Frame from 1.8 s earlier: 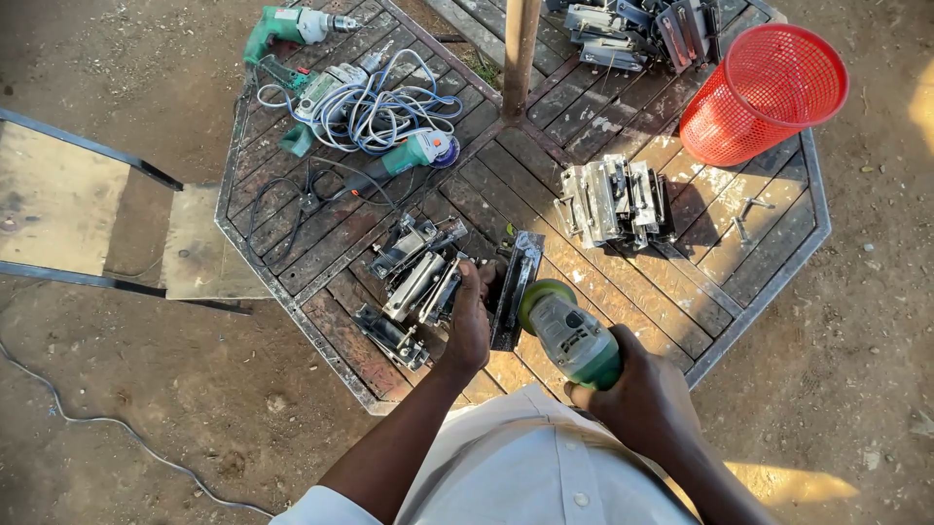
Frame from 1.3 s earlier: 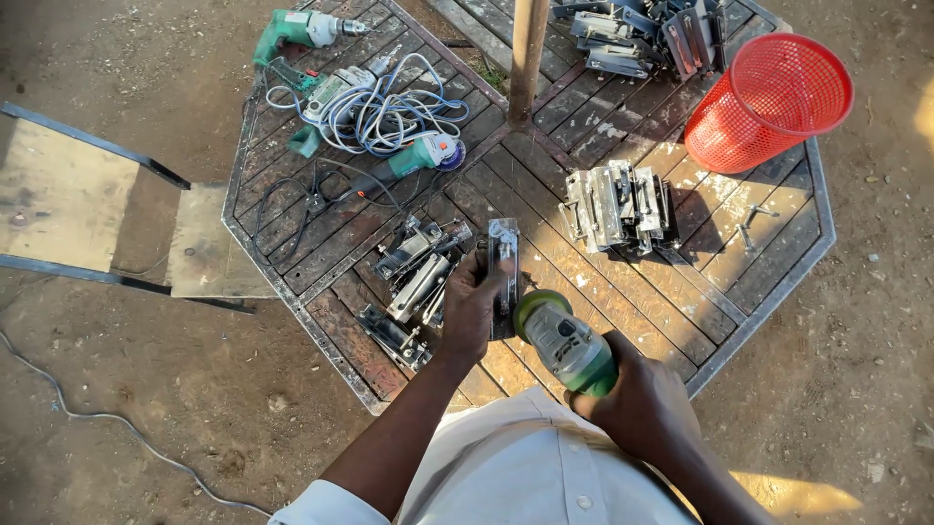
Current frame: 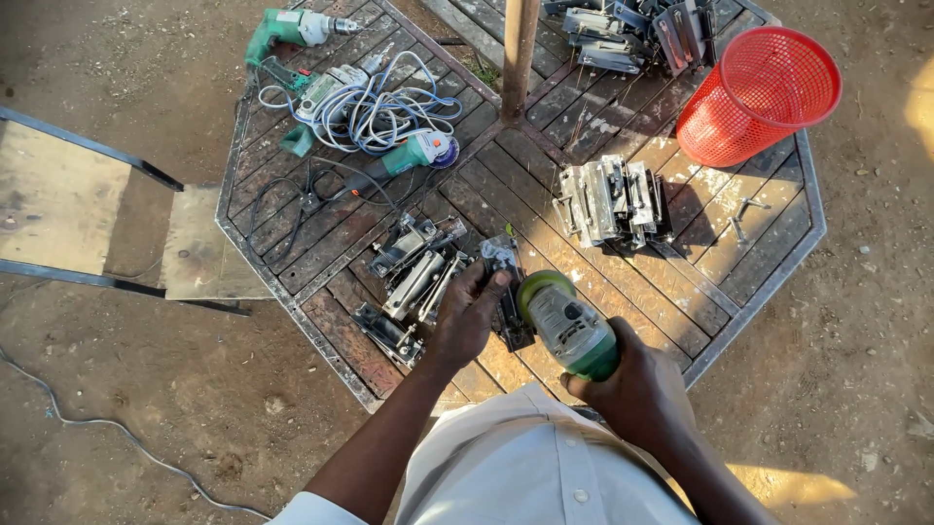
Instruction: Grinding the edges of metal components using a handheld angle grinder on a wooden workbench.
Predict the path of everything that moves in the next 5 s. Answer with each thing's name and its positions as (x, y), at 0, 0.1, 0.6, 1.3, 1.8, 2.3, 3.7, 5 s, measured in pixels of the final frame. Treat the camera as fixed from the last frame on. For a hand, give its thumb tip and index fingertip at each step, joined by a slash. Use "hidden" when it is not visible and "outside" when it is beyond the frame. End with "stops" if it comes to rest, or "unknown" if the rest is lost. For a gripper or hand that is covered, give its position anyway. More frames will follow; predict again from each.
green angle grinder with yellow disc: (569, 330) (565, 336) (572, 330) (588, 307) (582, 311) (577, 309) (575, 335) (596, 351)
metal bracket with bolts: (506, 293) (489, 281) (491, 292) (506, 336) (500, 341) (501, 350) (504, 266) (492, 260)
left hand: (503, 272)/(503, 268) (480, 265)/(488, 254) (457, 259)/(497, 261) (446, 380)/(490, 287) (491, 291)/(518, 302) (505, 298)/(512, 317) (488, 273)/(495, 263) (450, 253)/(472, 246)
right hand: (568, 384)/(599, 351) (568, 391)/(595, 358) (564, 388)/(597, 365) (573, 362)/(609, 331) (569, 364)/(600, 340) (570, 362)/(603, 326) (553, 388)/(553, 351) (574, 408)/(587, 376)

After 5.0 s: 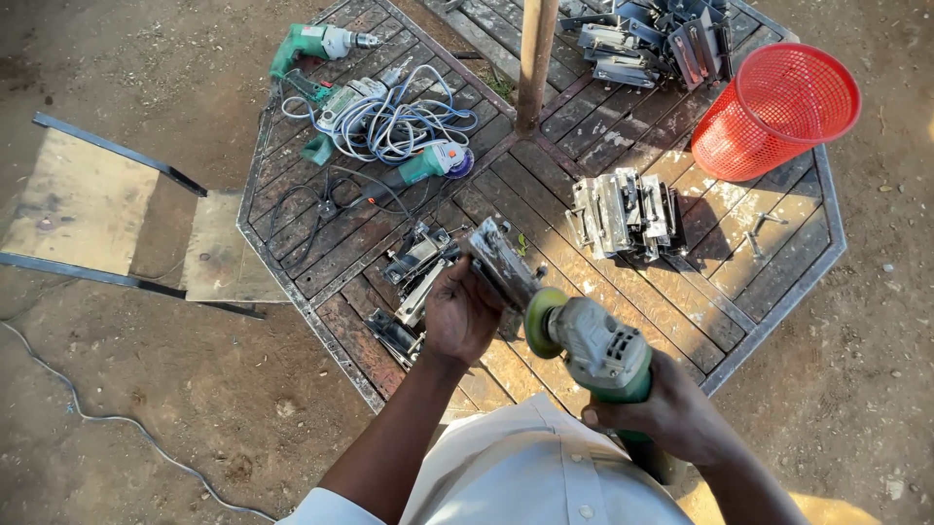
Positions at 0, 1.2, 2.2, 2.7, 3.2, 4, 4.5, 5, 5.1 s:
green angle grinder with yellow disc: (607, 362) (576, 372) (591, 345) (587, 352) (588, 342) (586, 358) (591, 345) (589, 353) (589, 353)
metal bracket with bolts: (505, 268) (499, 284) (484, 247) (478, 241) (513, 255) (499, 267) (500, 284) (494, 275) (491, 272)
left hand: (464, 261)/(486, 254) (470, 249)/(484, 254) (439, 222)/(457, 235) (430, 231)/(449, 223) (471, 256)/(455, 273) (466, 265)/(458, 279) (473, 269)/(497, 265) (465, 263)/(484, 248) (463, 260)/(481, 249)
right hand: (585, 418)/(598, 386) (577, 422)/(606, 391) (584, 404)/(605, 370) (570, 407)/(587, 369) (565, 394)/(573, 357) (568, 415)/(569, 380) (571, 401)/(575, 368) (571, 410)/(572, 376) (573, 411)/(575, 375)

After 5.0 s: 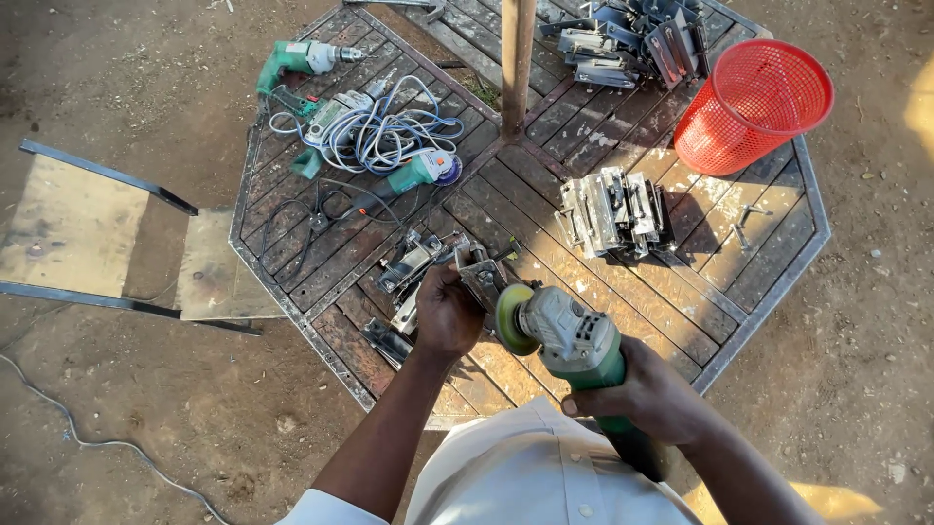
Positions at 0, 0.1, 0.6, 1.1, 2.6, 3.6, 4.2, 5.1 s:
green angle grinder with yellow disc: (581, 350) (581, 350) (592, 350) (595, 357) (629, 330) (703, 348) (767, 350) (748, 327)
metal bracket with bolts: (485, 279) (482, 276) (459, 267) (454, 263) (479, 287) (591, 234) (638, 200) (623, 209)
left hand: (455, 268)/(473, 252) (454, 265)/(470, 253) (422, 256)/(449, 251) (412, 221)/(435, 235) (488, 285)/(504, 271) (621, 243)/(570, 214) (669, 222)/(638, 209) (628, 177)/(624, 186)
right hand: (566, 407)/(566, 374) (568, 408)/(568, 373) (577, 408)/(583, 376) (579, 409)/(580, 370) (605, 377)/(609, 346) (672, 381)/(674, 365) (741, 384)/(740, 356) (728, 357)/(718, 333)

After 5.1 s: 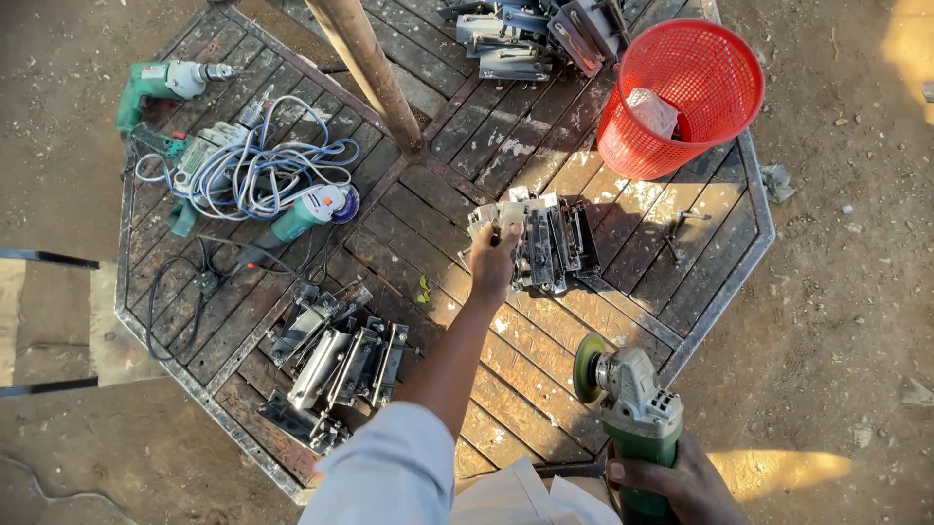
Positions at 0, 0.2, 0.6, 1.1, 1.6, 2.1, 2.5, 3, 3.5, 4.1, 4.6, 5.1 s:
green angle grinder with yellow disc: (641, 421) (632, 425) (536, 440) (443, 494) (396, 518) (400, 493) (399, 485) (382, 484) (372, 477) (372, 482) (367, 494) (365, 500)
metal bracket with bolts: (506, 238) (479, 259) (422, 331) (342, 393) (316, 424) (311, 416) (299, 413) (282, 406) (287, 394) (284, 397) (281, 407) (273, 416)
left hand: (517, 224)/(519, 229) (476, 239)/(478, 238) (396, 301)/(403, 321) (312, 375)/(329, 341) (283, 415)/(309, 356) (283, 421)/(298, 366) (267, 429)/(290, 363) (251, 424)/(273, 357) (259, 412)/(276, 350) (257, 420)/(274, 358) (249, 433)/(272, 366) (241, 444)/(268, 373)
right hand: (611, 470)/(613, 422) (605, 477)/(606, 432) (517, 509)/(508, 475) outside outside outside/(379, 523) outside/(381, 518) outside outside/(356, 522) outside/(355, 509) outside outside/(347, 520)

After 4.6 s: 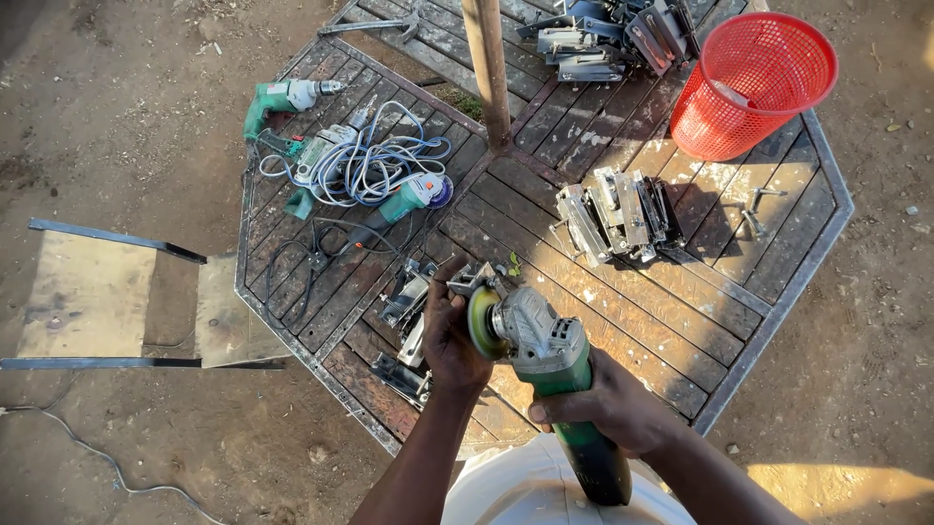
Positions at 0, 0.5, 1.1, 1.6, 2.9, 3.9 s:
green angle grinder with yellow disc: (555, 359) (552, 365) (551, 369) (582, 374) (578, 384) (583, 356)
metal bracket with bolts: (479, 287) (474, 293) (470, 297) (478, 307) (474, 325) (500, 332)
left hand: (461, 301)/(465, 260) (457, 308)/(463, 265) (454, 311)/(458, 267) (451, 298)/(451, 262) (436, 298)/(443, 285) (477, 302)/(470, 281)
right hand: (536, 417)/(537, 392) (536, 423)/(531, 389) (534, 428)/(536, 404) (568, 438)/(568, 404) (583, 445)/(609, 405) (565, 410)/(570, 363)

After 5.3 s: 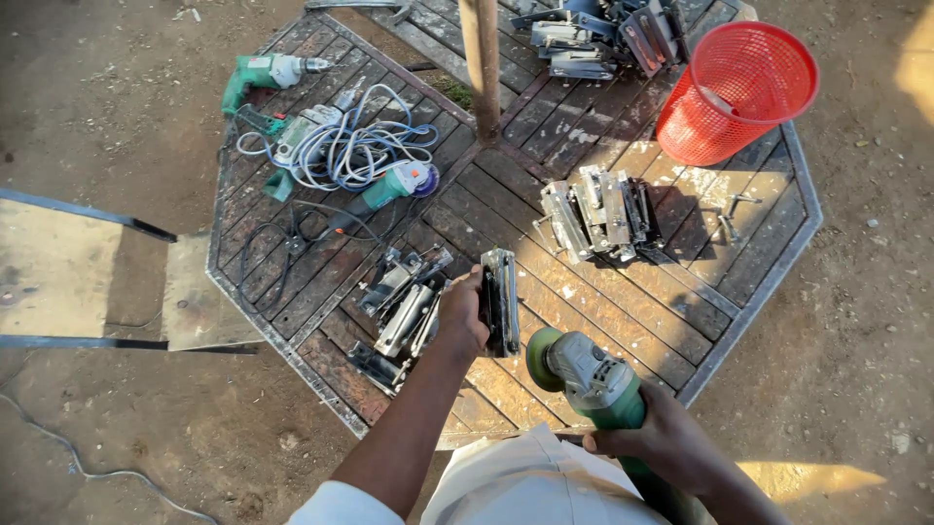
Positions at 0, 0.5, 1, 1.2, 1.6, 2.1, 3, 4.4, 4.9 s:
green angle grinder with yellow disc: (600, 388) (688, 365) (680, 326) (645, 336) (634, 356) (606, 374) (557, 393) (573, 369) (575, 370)
metal bracket with bolts: (499, 302) (570, 212) stops
dark metal bracket with bolts: hidden (480, 300) (480, 300) (480, 300) (505, 320) (428, 335) (451, 390) (522, 409) (502, 402)
left hand: (479, 265)/(483, 280) (572, 215)/(554, 202) (518, 281)/(511, 279) (464, 337)/(456, 329) (499, 334)/(471, 322) (443, 351)/(450, 316) (451, 353)/(458, 345) (541, 408)/(532, 386) (525, 391)/(517, 377)
right hand: (587, 445)/(603, 425) (669, 415)/(672, 383) (670, 374)/(671, 357) (639, 381)/(638, 357) (624, 400)/(635, 377) (586, 420)/(591, 390) (541, 454)/(570, 408) (594, 427)/(606, 375) (579, 427)/(611, 399)

